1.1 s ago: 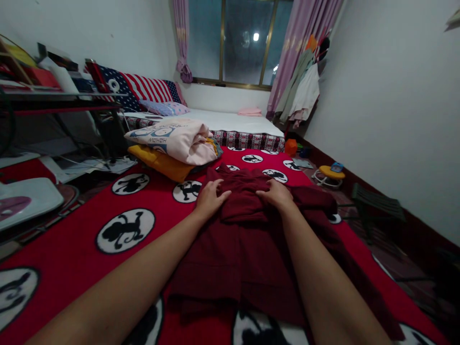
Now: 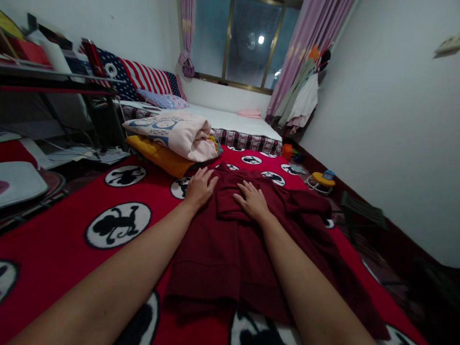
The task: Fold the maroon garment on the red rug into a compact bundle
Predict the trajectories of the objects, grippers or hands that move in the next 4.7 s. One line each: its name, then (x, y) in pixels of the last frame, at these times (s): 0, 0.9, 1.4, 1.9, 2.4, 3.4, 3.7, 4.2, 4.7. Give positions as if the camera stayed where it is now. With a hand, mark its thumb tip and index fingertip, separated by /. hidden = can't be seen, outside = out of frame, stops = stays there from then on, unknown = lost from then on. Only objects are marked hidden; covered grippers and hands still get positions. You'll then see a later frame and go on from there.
maroon zip-up jacket: (248, 232) (261, 231) (263, 232) (249, 234) (247, 232) (239, 229) (240, 231) (242, 233) (240, 235)
left hand: (218, 181)/(218, 173) (232, 197)/(237, 195) (222, 180)/(225, 174) (229, 186)/(228, 169) (225, 192)/(224, 188) (184, 165)/(180, 151) (227, 185)/(233, 180) (245, 220)/(249, 204) (227, 227)/(251, 211)
right hand: (234, 195)/(237, 184) (327, 212)/(319, 202) unknown

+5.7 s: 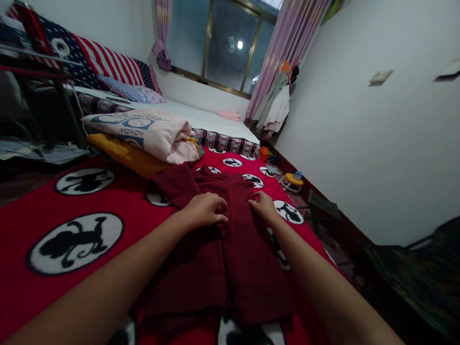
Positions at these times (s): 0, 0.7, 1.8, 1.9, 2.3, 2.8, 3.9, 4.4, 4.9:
maroon zip-up jacket: (224, 237) (226, 236) (223, 238) (223, 240) (212, 232) (211, 230) (224, 230) stops
left hand: (226, 221)/(226, 212) (236, 214)/(232, 215) (223, 216)/(228, 213) (225, 218)/(228, 215) (199, 197)/(190, 197) (168, 175)/(167, 178) (216, 201)/(216, 197) (191, 217)/(191, 221) (217, 217)/(224, 215)
right hand: (251, 200)/(252, 196) (258, 189)/(258, 184) (241, 259)/(259, 280) (240, 255)/(257, 275) (219, 208)/(216, 198) (220, 209)/(217, 202) (276, 178)/(281, 171) unknown

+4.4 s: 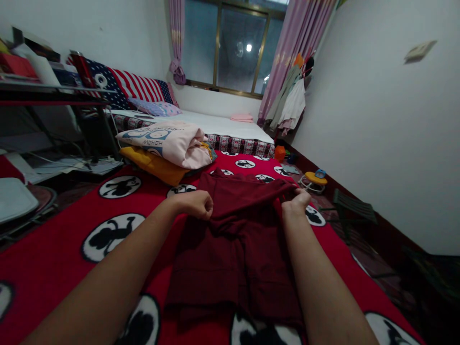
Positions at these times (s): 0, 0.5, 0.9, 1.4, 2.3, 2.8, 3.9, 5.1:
maroon zip-up jacket: (237, 233) (238, 234) (237, 234) (237, 234) (238, 235) (233, 233) (231, 238) (226, 239)
left hand: (205, 217)/(205, 221) (229, 217)/(237, 216) (225, 196)/(227, 200) (224, 190)/(221, 175) (239, 207)/(238, 190) (208, 168)/(212, 167) (242, 185)/(241, 180) (217, 198)/(219, 189)

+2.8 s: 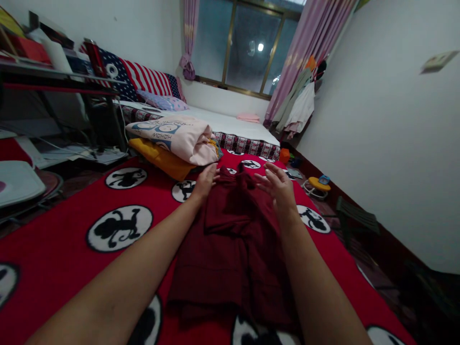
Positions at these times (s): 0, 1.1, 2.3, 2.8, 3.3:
left hand: (215, 166)/(219, 165) (248, 186)/(247, 180) (221, 197)/(224, 187) (221, 196)/(224, 187) (247, 219)/(252, 214)
right hand: (266, 172)/(266, 166) (233, 206)/(230, 196) (238, 206)/(229, 199) (237, 206)/(229, 199) (257, 193)/(260, 190)

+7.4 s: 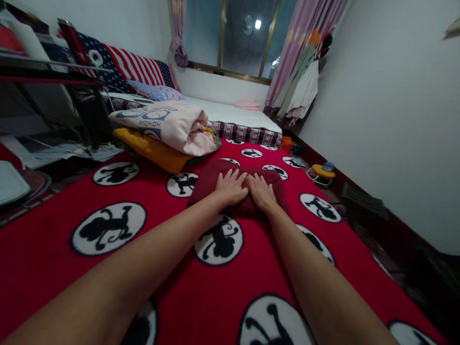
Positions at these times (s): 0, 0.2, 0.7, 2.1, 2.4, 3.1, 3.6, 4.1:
maroon zip-up jacket: (241, 189) (247, 191) (232, 189) hidden hidden (280, 191) stops
left hand: (250, 187)/(246, 174) (237, 187)/(230, 176) (207, 181)/(200, 172) (200, 168)/(202, 165) (214, 178)/(214, 171) (227, 192)/(233, 185) (237, 172)/(240, 169) (244, 163)/(236, 157)
right hand: (249, 181)/(251, 176) (261, 190)/(263, 181) (245, 198)/(243, 187) unknown

